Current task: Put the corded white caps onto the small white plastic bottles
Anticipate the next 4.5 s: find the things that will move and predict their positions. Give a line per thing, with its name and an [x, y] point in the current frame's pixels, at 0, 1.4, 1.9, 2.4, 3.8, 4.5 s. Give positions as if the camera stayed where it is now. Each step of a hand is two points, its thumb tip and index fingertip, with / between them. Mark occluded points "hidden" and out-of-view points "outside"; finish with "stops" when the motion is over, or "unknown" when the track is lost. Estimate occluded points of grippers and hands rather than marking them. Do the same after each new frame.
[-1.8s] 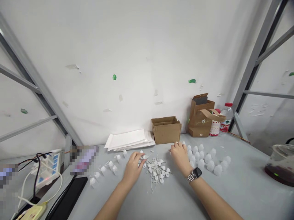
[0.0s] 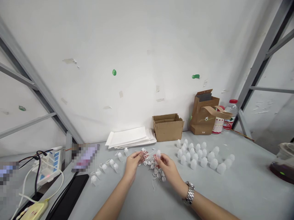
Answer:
small white plastic bottle: [158, 155] [156, 157] [154, 158] [152, 158] [153, 160] [152, 162]
thin white cord: [144, 154] [145, 154] [142, 154] [141, 156] [149, 157] [151, 155]
left hand: [144, 152]/[145, 152] [144, 156]/[147, 155] [144, 153]/[143, 156] [144, 153]/[145, 149] [149, 156]/[153, 154] [148, 156]/[154, 155]
right hand: [155, 156]/[155, 159] [154, 158]/[153, 161] [154, 160]/[153, 160] [152, 161]/[151, 162] [153, 164]/[153, 161] [154, 160]/[153, 169]

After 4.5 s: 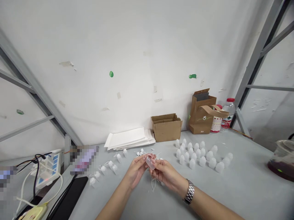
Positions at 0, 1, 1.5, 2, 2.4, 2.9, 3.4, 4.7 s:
thin white cord: [149, 156] [148, 156] [147, 154] [142, 158] [145, 150] [146, 157] [146, 159] [144, 156]
right hand: [153, 161]/[151, 169] [151, 158]/[153, 170] [152, 162]/[152, 164] [153, 163]/[151, 164] [148, 164]/[148, 170] [149, 164]/[152, 168] [148, 165]/[150, 167] [153, 161]/[149, 169]

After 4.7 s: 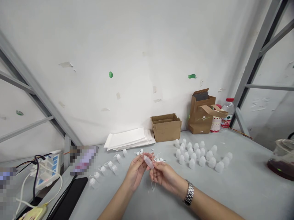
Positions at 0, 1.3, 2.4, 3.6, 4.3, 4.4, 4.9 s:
small white plastic bottle: [149, 162] [149, 161] [149, 161] [149, 161] [152, 158] [155, 152] [154, 153]
thin white cord: [143, 156] [144, 155] [144, 155] [140, 152] [142, 151] [150, 146] [149, 146]
left hand: [144, 154]/[148, 155] [144, 155]/[148, 154] [145, 156]/[148, 153] [146, 157]/[149, 153] [145, 154]/[149, 153] [144, 156]/[144, 153] [146, 164]/[147, 163]
right hand: [153, 161]/[149, 169] [148, 165]/[148, 166] [149, 162]/[148, 164] [151, 160]/[149, 167] [151, 159]/[152, 163] [154, 155]/[155, 159] [154, 155]/[154, 159]

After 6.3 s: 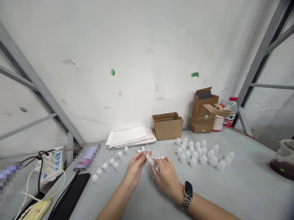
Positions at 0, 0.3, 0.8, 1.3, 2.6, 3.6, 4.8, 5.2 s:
small white plastic bottle: [150, 161] [151, 159] [151, 157] [150, 159] [151, 157] [152, 155] [152, 157] [152, 159]
thin white cord: [148, 148] [150, 150] hidden hidden hidden [141, 149] [143, 153] hidden
left hand: [146, 154]/[147, 152] [146, 154]/[148, 153] [145, 152]/[146, 151] [144, 152]/[146, 151] [151, 158]/[152, 155] [137, 149]/[139, 146] [142, 152]/[144, 148] [145, 154]/[148, 150]
right hand: [153, 164]/[152, 164] [153, 156]/[151, 163] [151, 160]/[153, 157] [150, 163]/[153, 161] [156, 154]/[155, 166] [155, 156]/[157, 160] [155, 160]/[157, 162] [157, 161]/[157, 164]

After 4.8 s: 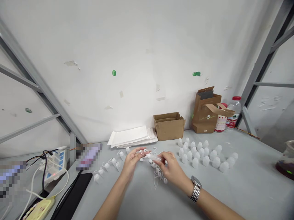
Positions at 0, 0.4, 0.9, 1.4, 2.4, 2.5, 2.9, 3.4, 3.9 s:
small white plastic bottle: [153, 158] [153, 159] [152, 158] [109, 183] [114, 173] stops
white plastic cap: [148, 156] [149, 157] [148, 155] [111, 178] [113, 170] stops
small white plastic bottle: hidden hidden hidden hidden hidden hidden hidden [155, 182] [148, 195]
left hand: [144, 152]/[146, 148] [147, 154]/[149, 151] [145, 152]/[149, 153] [118, 178]/[116, 174] [118, 185]/[105, 174] [120, 190]/[109, 178] [144, 163]/[146, 159] [146, 155]/[148, 153] [156, 159]/[155, 152]
right hand: [157, 160]/[158, 162] [158, 161]/[158, 164] [155, 160]/[157, 166] [149, 172]/[144, 166] [150, 171]/[145, 168] [156, 162]/[152, 160] [181, 147]/[183, 149] [156, 175]/[156, 176] [148, 209]/[146, 196]

